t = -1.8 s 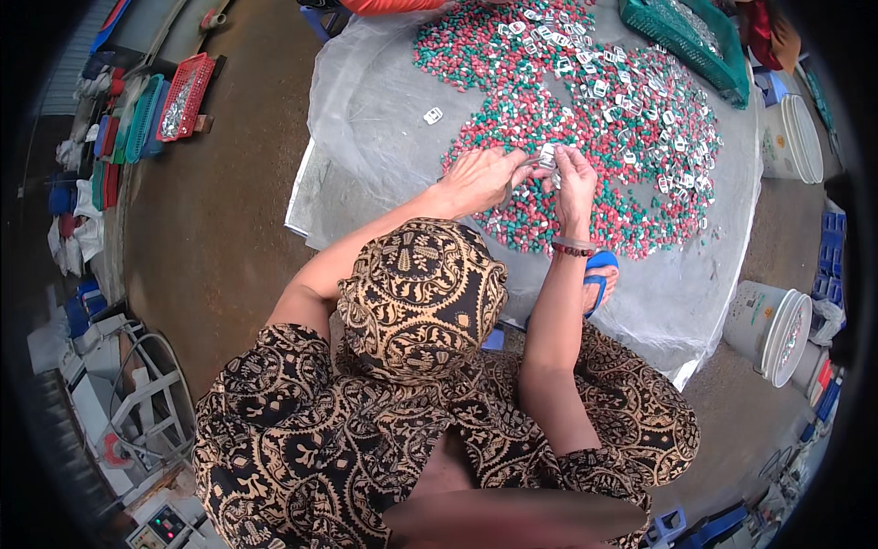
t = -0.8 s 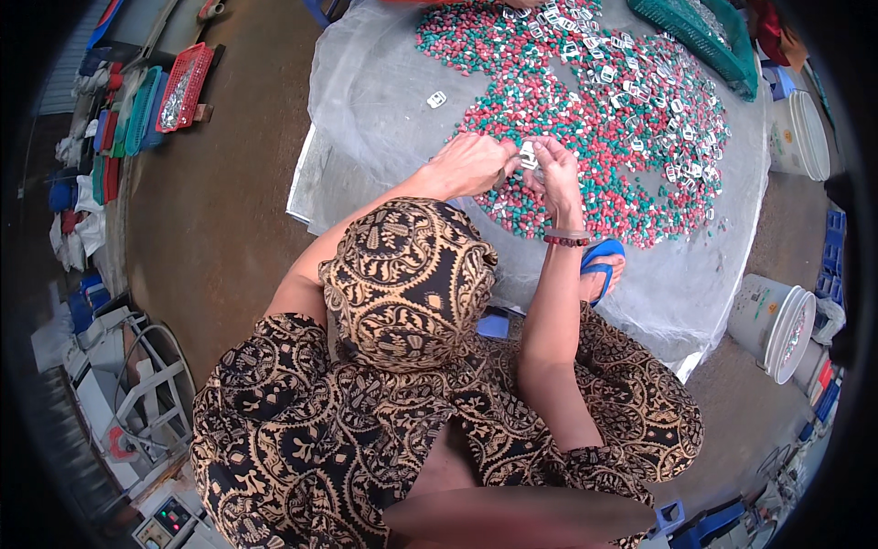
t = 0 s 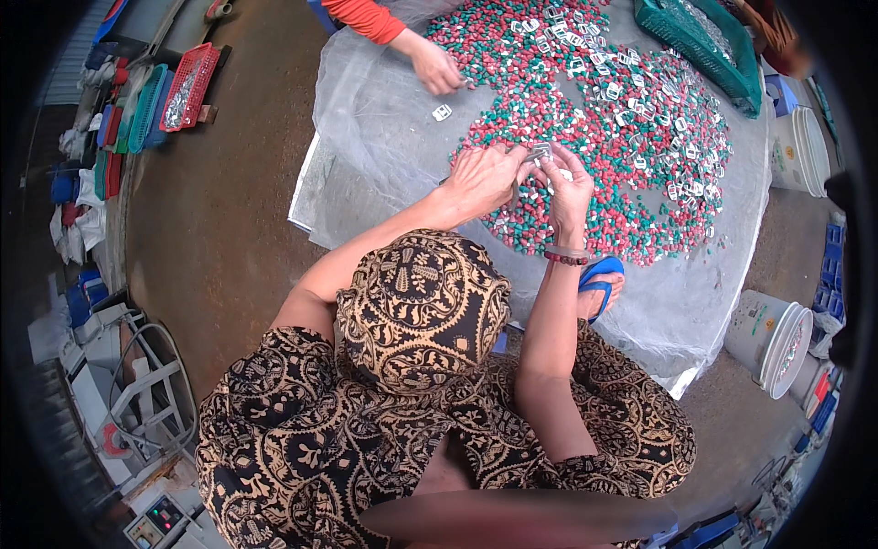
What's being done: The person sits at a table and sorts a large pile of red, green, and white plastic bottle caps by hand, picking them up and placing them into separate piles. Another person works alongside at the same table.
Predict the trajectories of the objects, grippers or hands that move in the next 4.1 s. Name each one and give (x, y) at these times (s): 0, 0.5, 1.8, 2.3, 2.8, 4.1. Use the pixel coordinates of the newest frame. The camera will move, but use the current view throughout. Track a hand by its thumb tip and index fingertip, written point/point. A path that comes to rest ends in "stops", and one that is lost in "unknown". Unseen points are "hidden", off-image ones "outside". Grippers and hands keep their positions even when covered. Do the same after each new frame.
dark metal pliers: (523, 162) (518, 167) hidden (482, 134) (498, 168) (455, 128)
handful of silver buckles: (549, 162) (542, 173) (581, 190) (514, 149) (542, 180) (563, 196)
silver metal buckle: (442, 113) (442, 113) (418, 110) hidden hidden hidden
left hand: (527, 166)/(514, 160) (516, 168)/(503, 163) (426, 124)/(429, 113) (509, 144)/(490, 138) (523, 170)/(517, 169) (466, 128)/(453, 123)
right hand: (547, 157)/(552, 143) (544, 158)/(539, 148) (582, 174)/(578, 158) (524, 137)/(507, 135) (555, 164)/(541, 160) (582, 170)/(569, 180)

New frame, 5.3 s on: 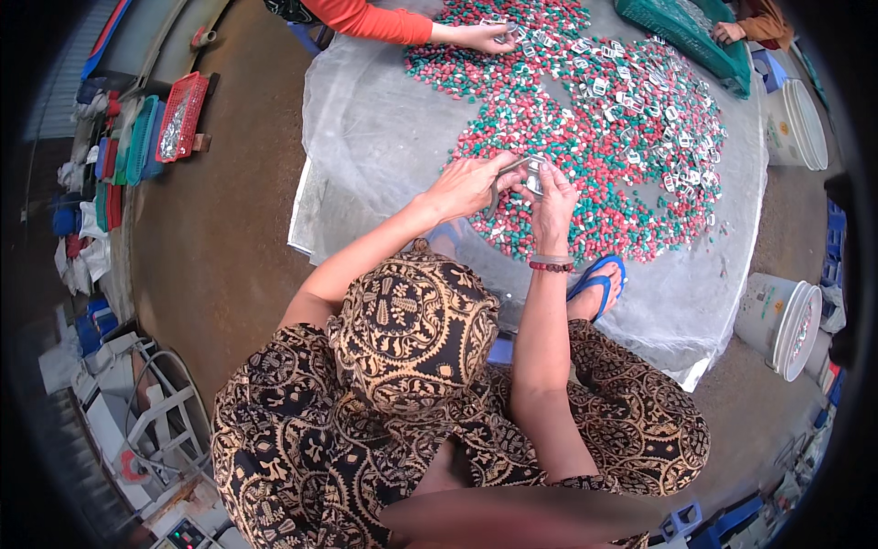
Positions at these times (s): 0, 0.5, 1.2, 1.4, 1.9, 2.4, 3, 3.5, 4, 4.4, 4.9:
dark metal pliers: (505, 173) (501, 186) (497, 183) (499, 181) (493, 182) (413, 157) (402, 153) (396, 166) (400, 162) (410, 153) (410, 153)
handful of silver buckles: (536, 181) (526, 181) (524, 183) (522, 183) (532, 198) (567, 196) (606, 198) (657, 130) hidden hidden hidden
left hand: (516, 175)/(510, 165) (505, 178)/(493, 173) (506, 182)/(488, 183) (502, 182)/(486, 181) (510, 183)/(502, 181) (428, 155)/(421, 165) (413, 150)/(410, 165) (405, 161)/(402, 176) (404, 165)/(395, 150) (411, 129)/(419, 92) (610, 158)/(637, 128)
right hand: (545, 165)/(534, 159) (529, 165)/(523, 157) (535, 166)/(526, 162) (529, 165)/(522, 160) (540, 180)/(534, 172) (581, 186)/(574, 176) (618, 190)/(617, 186) (664, 119)/(659, 114) (713, 120)/(707, 114) (710, 235)/(706, 211) (667, 200)/(700, 188)

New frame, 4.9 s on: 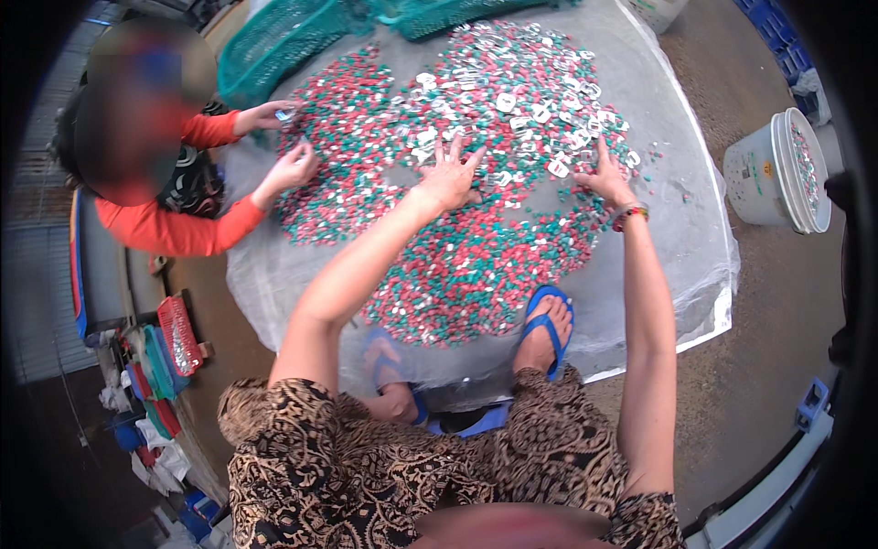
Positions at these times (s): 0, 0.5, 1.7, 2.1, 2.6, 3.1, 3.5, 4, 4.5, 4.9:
handful of silver buckles: hidden hidden hidden (499, 224) (512, 229) (535, 226) (561, 216) (549, 219) (542, 226) (565, 227)
left hand: (477, 201)/(484, 148) (494, 206)/(503, 179) (473, 239)/(462, 236) (441, 208)/(444, 210) (434, 207)/(438, 205) (434, 228)/(441, 229) (462, 224)/(461, 218) (442, 213)/(439, 212) (461, 198)/(453, 200) (422, 196)/(432, 189)
right hand: (573, 179)/(600, 135) (539, 212)/(530, 187) (496, 217)/(500, 210) (496, 225)/(494, 221) (498, 214)/(501, 220) (533, 217)/(526, 210) (557, 192)/(548, 194) (535, 221)/(543, 220) (535, 214)/(535, 217) (561, 212)/(552, 200)

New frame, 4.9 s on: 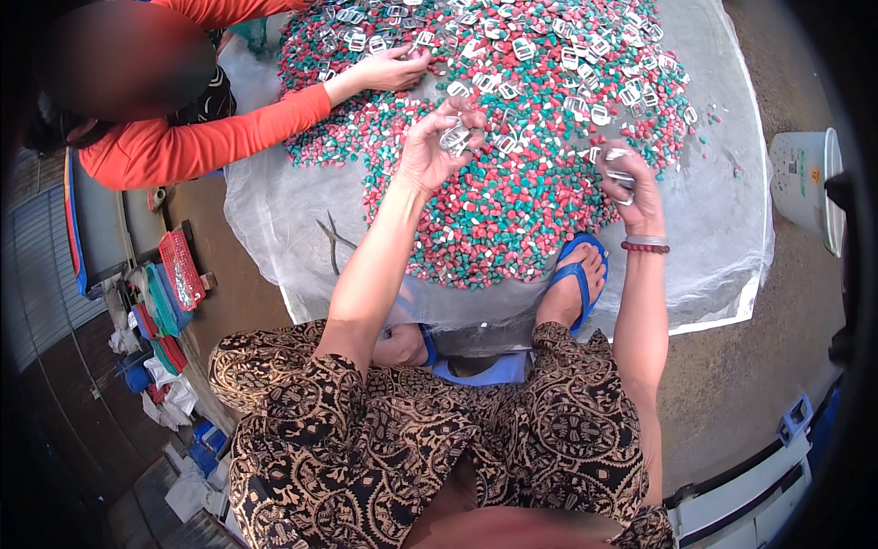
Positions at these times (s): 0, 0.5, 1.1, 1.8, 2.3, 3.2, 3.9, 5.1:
handful of silver buckles: (617, 176) (602, 156) (604, 174) (590, 170) (567, 181) hidden (621, 186) (614, 204)
left hand: (454, 115)/(467, 108) (500, 123)/(496, 129) (513, 132)/(511, 121) (531, 135)/(520, 126) (574, 185)/(593, 153) (490, 151)/(502, 136) (517, 137)/(506, 130) (501, 183)/(511, 164)
right hand: (616, 157)/(605, 141) (603, 153)/(606, 142) (605, 161)/(602, 159) (593, 140)/(573, 135) (573, 152)/(561, 138) (632, 163)/(612, 152) (637, 162)/(613, 144) (628, 181)/(609, 160)

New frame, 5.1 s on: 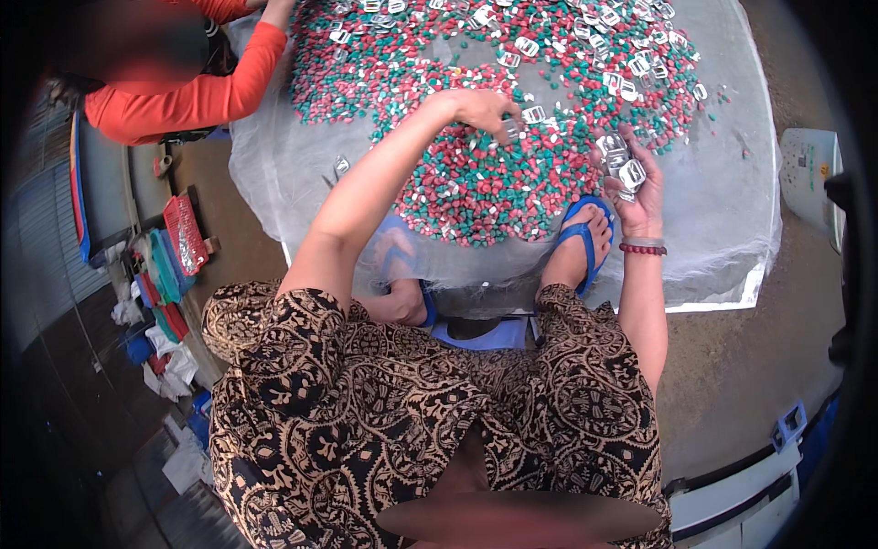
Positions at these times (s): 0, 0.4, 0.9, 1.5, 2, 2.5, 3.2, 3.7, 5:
dark metal pliers: (332, 183) (332, 183) (332, 183) (332, 183) (332, 183) (332, 183) (332, 183) (332, 183) (369, 189)
handful of silver buckles: (621, 166) (630, 165) (629, 162) (627, 165) (619, 160) (582, 170) (617, 176) (592, 181) hidden
left hand: (509, 142)/(519, 125) (468, 115)/(470, 113) (449, 56)/(462, 73) (498, 88)/(483, 81) (438, 101)/(440, 105) (518, 118)/(522, 107) (538, 102)/(542, 94) (584, 144)/(593, 114) (353, 191)/(354, 184)
right hand: (636, 144)/(617, 122) (646, 145)/(629, 126) (643, 139)/(628, 123) (641, 143)/(625, 125) (635, 138)/(619, 120) (606, 142)/(575, 128) (633, 147)/(608, 139) (603, 153)/(587, 148) (418, 129)/(401, 127)

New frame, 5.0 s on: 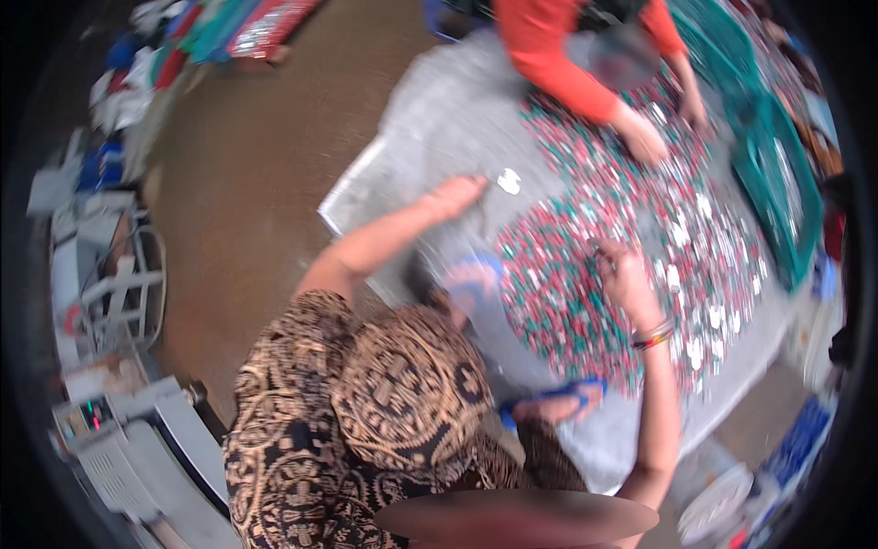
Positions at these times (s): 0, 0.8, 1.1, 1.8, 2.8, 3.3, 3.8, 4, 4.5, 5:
dark metal pliers: (480, 203) (491, 204) (525, 263) (578, 292) (454, 186) (460, 201) stops
silver metal buckle: (509, 181) (542, 204) (580, 268) (603, 297) hidden hidden hidden hidden hidden hidden
left hand: (473, 192)/(477, 187) (510, 204)/(507, 207) (543, 277)/(546, 263) (581, 297)/(575, 282) (446, 204)/(455, 171) (486, 176)/(499, 148) (472, 180)/(480, 164) (459, 183)/(464, 168) (455, 185)/(457, 173) (499, 186)/(501, 173)
right hand: (606, 260)/(597, 241) (546, 209)/(545, 198) (580, 274)/(588, 259) (611, 293)/(606, 279) (627, 376)/(633, 385) (696, 367)/(691, 363) (676, 329)/(678, 314) (676, 324)/(681, 320) (679, 335)/(686, 331) (646, 319)/(645, 318)

